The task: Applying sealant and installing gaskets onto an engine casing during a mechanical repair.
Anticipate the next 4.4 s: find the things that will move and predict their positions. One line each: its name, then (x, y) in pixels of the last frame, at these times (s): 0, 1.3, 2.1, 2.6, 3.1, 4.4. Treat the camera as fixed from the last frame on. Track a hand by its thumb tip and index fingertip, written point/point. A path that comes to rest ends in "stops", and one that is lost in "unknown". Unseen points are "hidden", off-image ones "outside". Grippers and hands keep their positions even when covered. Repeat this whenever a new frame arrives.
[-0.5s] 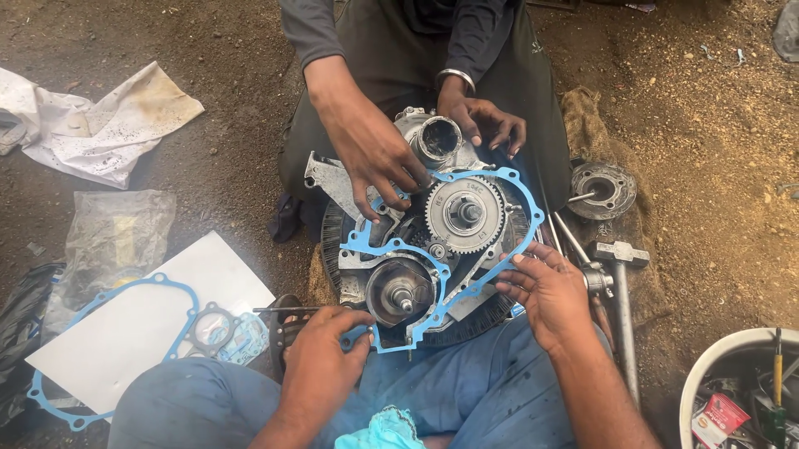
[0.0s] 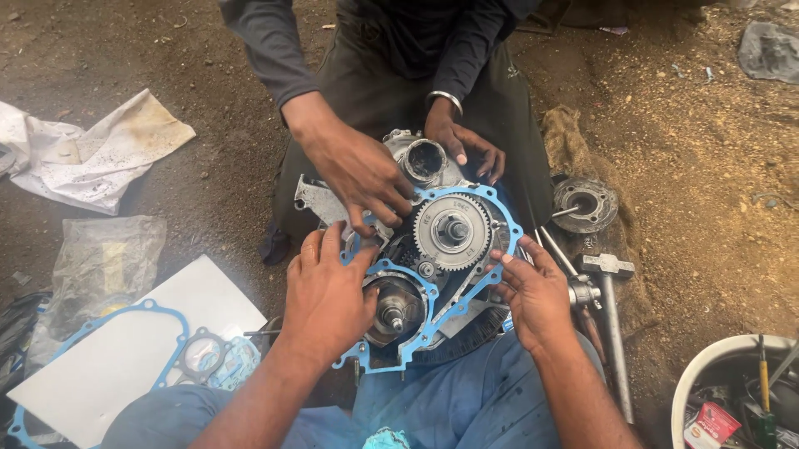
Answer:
blue crankcase gasket: (427, 277) (425, 277) (422, 269) (421, 267) (413, 268) (414, 267)
left hand: (374, 292)/(375, 246) (373, 292)/(357, 272) (373, 274)/(376, 269) (371, 274)/(378, 262) (353, 344)/(348, 320) (374, 343)/(365, 325)
right hand: (509, 258)/(517, 237) (516, 229)/(513, 221) (499, 228)/(507, 211) (444, 339)/(443, 323) (446, 338)/(444, 322) (437, 364)/(420, 330)

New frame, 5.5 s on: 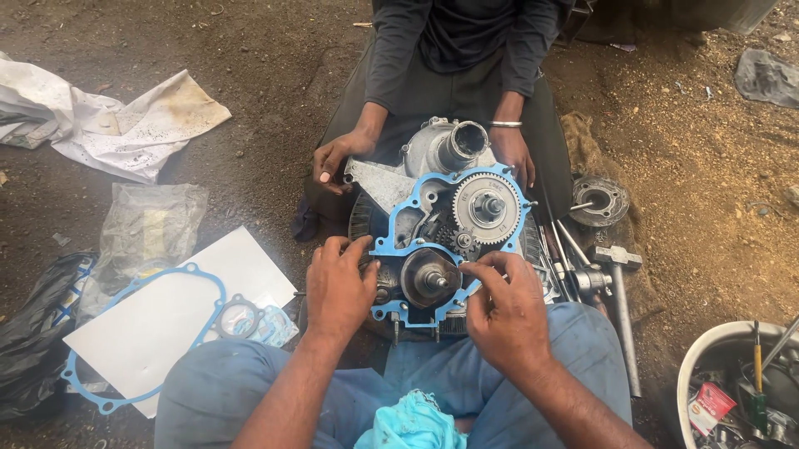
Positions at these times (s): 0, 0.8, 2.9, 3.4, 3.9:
turquoise cloth rag: (411, 424) hidden (425, 388) (428, 401) (430, 411)
left hand: (376, 265)/(367, 240) (415, 201)/(427, 176) (404, 420)/(408, 398) (401, 445)/(398, 437) (407, 432)/(402, 424)
right hand: (481, 294)/(466, 270) (545, 206)/(517, 182) (580, 318)/(523, 269) (489, 317)/(482, 261) (484, 333)/(477, 282)

